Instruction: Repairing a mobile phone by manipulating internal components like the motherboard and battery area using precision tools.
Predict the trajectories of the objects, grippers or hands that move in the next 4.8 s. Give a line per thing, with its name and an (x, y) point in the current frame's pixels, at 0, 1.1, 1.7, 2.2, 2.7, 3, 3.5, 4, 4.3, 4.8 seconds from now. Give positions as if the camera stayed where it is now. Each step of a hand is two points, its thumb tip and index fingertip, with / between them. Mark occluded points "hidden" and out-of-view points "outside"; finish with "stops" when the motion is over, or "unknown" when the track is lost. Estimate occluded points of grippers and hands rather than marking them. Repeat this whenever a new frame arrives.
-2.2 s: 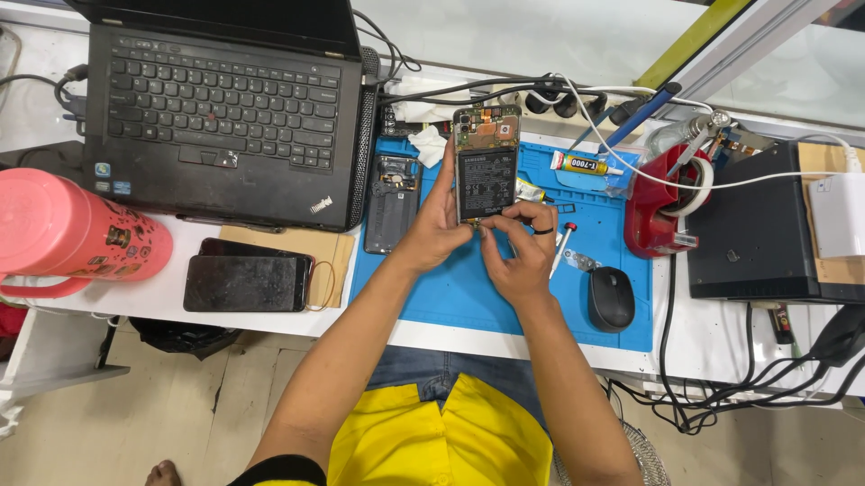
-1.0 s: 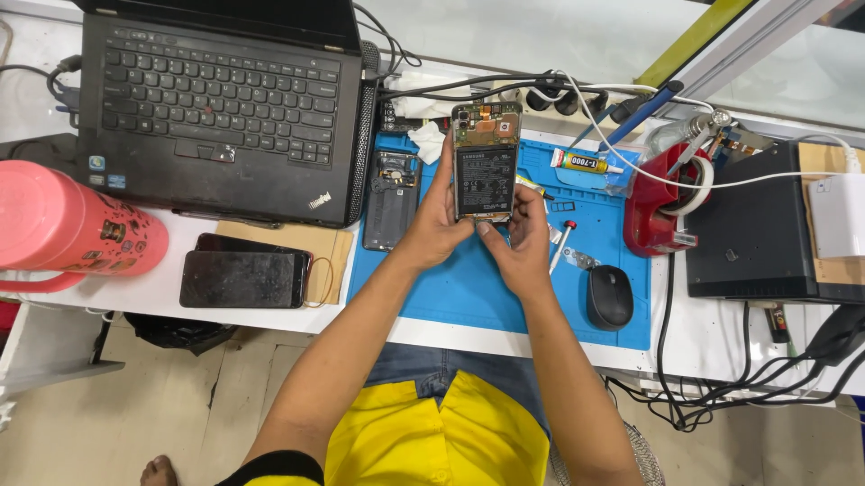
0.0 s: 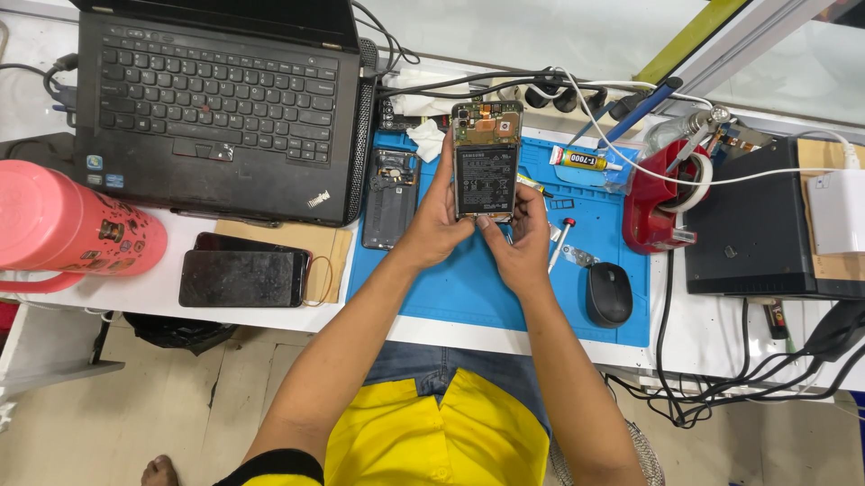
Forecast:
right hand: (481, 215)/(502, 187) (483, 216)/(502, 187) (483, 216)/(500, 187) (484, 217)/(498, 187) (481, 217)/(499, 183) (485, 216)/(502, 185) (486, 215)/(508, 177) (500, 212)/(507, 193) (487, 214)/(482, 216) (492, 214)/(486, 221)

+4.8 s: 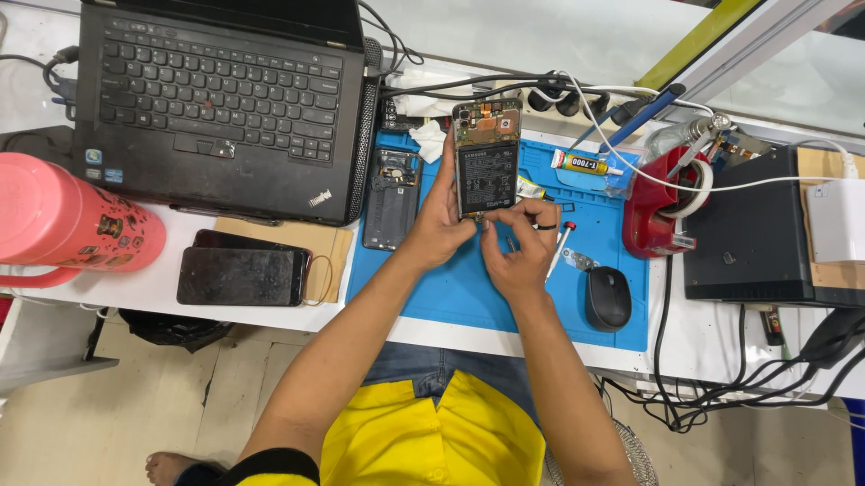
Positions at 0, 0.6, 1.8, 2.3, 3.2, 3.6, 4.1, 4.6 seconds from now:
right hand: (494, 215)/(487, 222) (491, 218)/(485, 223) (493, 217)/(486, 222) (492, 217)/(485, 221) (483, 217)/(504, 185) (485, 213)/(499, 191) stops

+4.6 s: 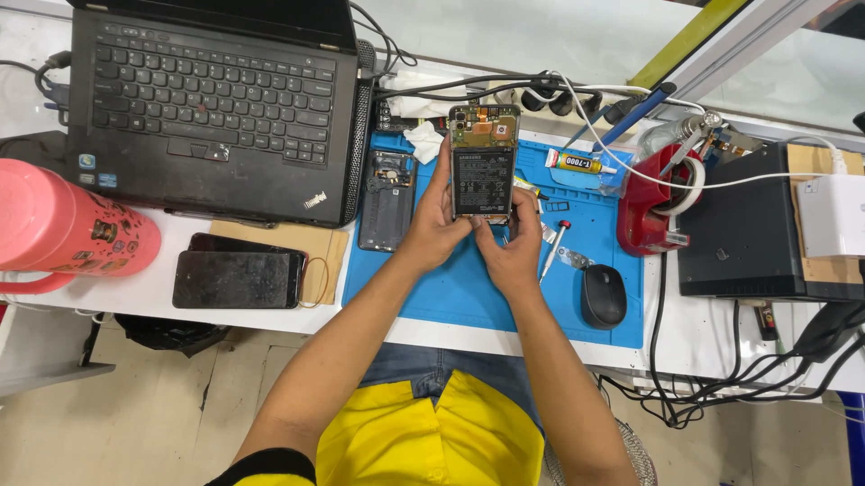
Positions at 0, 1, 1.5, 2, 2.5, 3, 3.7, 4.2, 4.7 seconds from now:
opened smartphone with exposed battery: (482, 163) (480, 156) (484, 158) (472, 153) (473, 156) (470, 153) (432, 137) (375, 117) (448, 143)
small black plastic speaker cover: hidden hidden hidden hidden hidden hidden (475, 151) (475, 151) (501, 154)
left hand: (471, 219)/(449, 139) (471, 222)/(448, 133) (470, 221)/(452, 135) (467, 216)/(437, 128) (467, 219)/(439, 129) (464, 220)/(435, 132) (433, 197)/(397, 117) (372, 162)/(336, 107) (431, 197)/(413, 119)
right hand: (481, 214)/(493, 193) (485, 215)/(509, 173) (482, 216)/(516, 175) (509, 213)/(514, 186) (495, 209)/(490, 209) (521, 208)/(528, 194) (583, 205)/(584, 199) (581, 186)/(576, 178) (482, 160)/(478, 144)

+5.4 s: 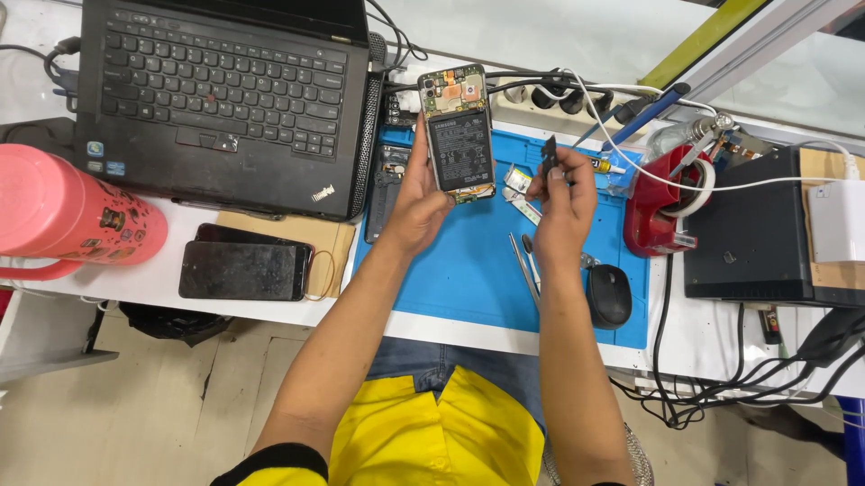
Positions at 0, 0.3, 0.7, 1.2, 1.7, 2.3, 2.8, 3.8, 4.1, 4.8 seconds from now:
opened smartphone with exposed battery: (459, 136) (458, 137) (449, 131) (459, 141) (463, 139) (475, 149) stops
small black plastic speaker cover: (550, 157) (520, 202) (518, 200) (534, 200) (537, 199) hidden hidden (537, 205) (541, 205) (480, 201)
left hand: (450, 204)/(424, 116) (451, 206)/(420, 115) (443, 200)/(410, 117) (440, 200)/(423, 117) (453, 206)/(425, 120) (451, 209)/(440, 125) stops
right hand: (557, 175)/(549, 156) (535, 202)/(516, 188) (523, 210)/(528, 193) (530, 206)/(533, 191) (531, 203)/(545, 191) (496, 196)/(473, 134) (500, 202)/(488, 137) (536, 205)/(548, 193) (536, 207)/(543, 197) (501, 204)/(514, 193)

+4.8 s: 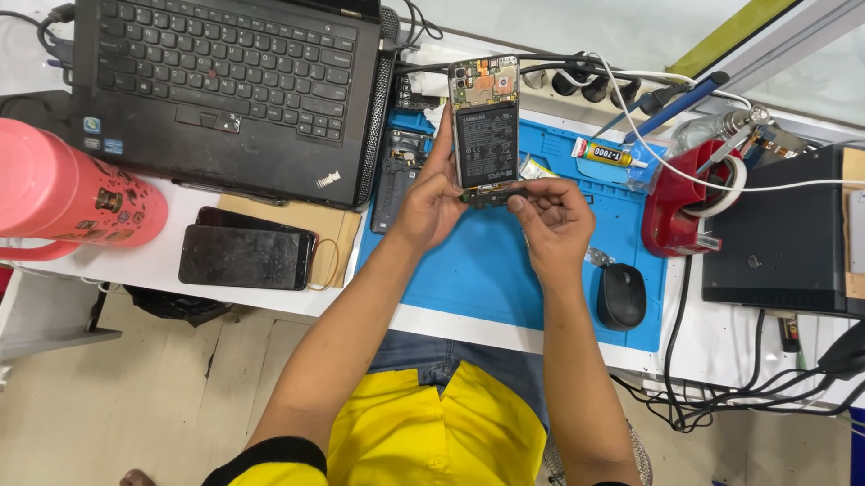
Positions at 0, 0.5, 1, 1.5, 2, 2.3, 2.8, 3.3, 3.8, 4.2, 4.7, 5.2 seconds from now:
left hand: (459, 196)/(454, 109) (463, 204)/(452, 118) (477, 197)/(453, 106) (474, 199)/(450, 111) (477, 199)/(455, 111) (480, 200)/(455, 110) (486, 199)/(455, 107) (486, 198)/(455, 106) (486, 197)/(451, 109) (495, 197)/(454, 106) stops

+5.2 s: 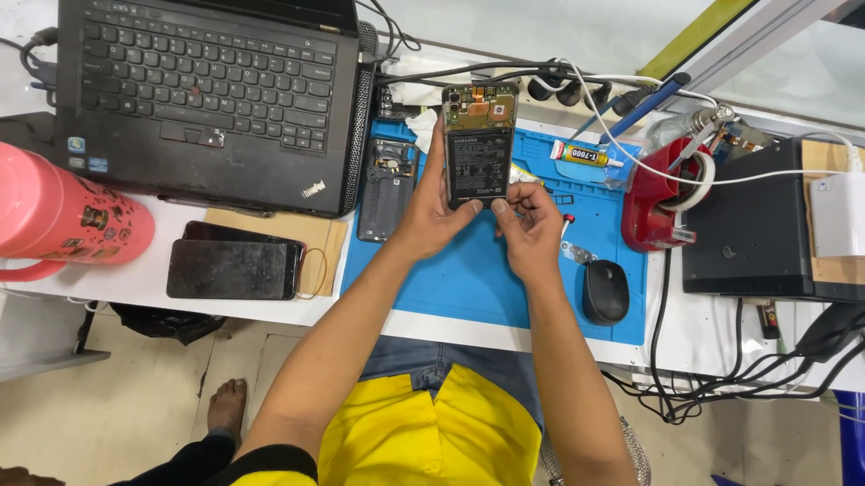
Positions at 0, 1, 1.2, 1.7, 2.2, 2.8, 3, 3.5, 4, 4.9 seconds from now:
opened smartphone with exposed battery: (480, 147) (482, 138) (485, 141) (488, 141) (485, 140) (498, 149) (498, 150) (496, 145) (483, 140) (482, 137)
small black plastic speaker cover: (480, 203) (490, 200) (490, 201) (491, 202) (490, 201) (497, 204) (496, 205) (501, 206) (506, 196) (507, 191)
left hand: (477, 202)/(439, 118) (472, 208)/(447, 126) (471, 213)/(448, 123) (466, 213)/(453, 133) (465, 213)/(450, 127) (471, 213)/(463, 129) (472, 210)/(464, 132) (474, 209)/(473, 140) stops
right hand: (499, 201)/(503, 198) (496, 200)/(510, 189) (497, 201)/(511, 191) (497, 202)/(510, 191) (499, 202)/(510, 190) (488, 204)/(511, 188) (484, 204)/(507, 188) (487, 206)/(511, 190) (491, 202)/(518, 175) (496, 198)/(526, 166)

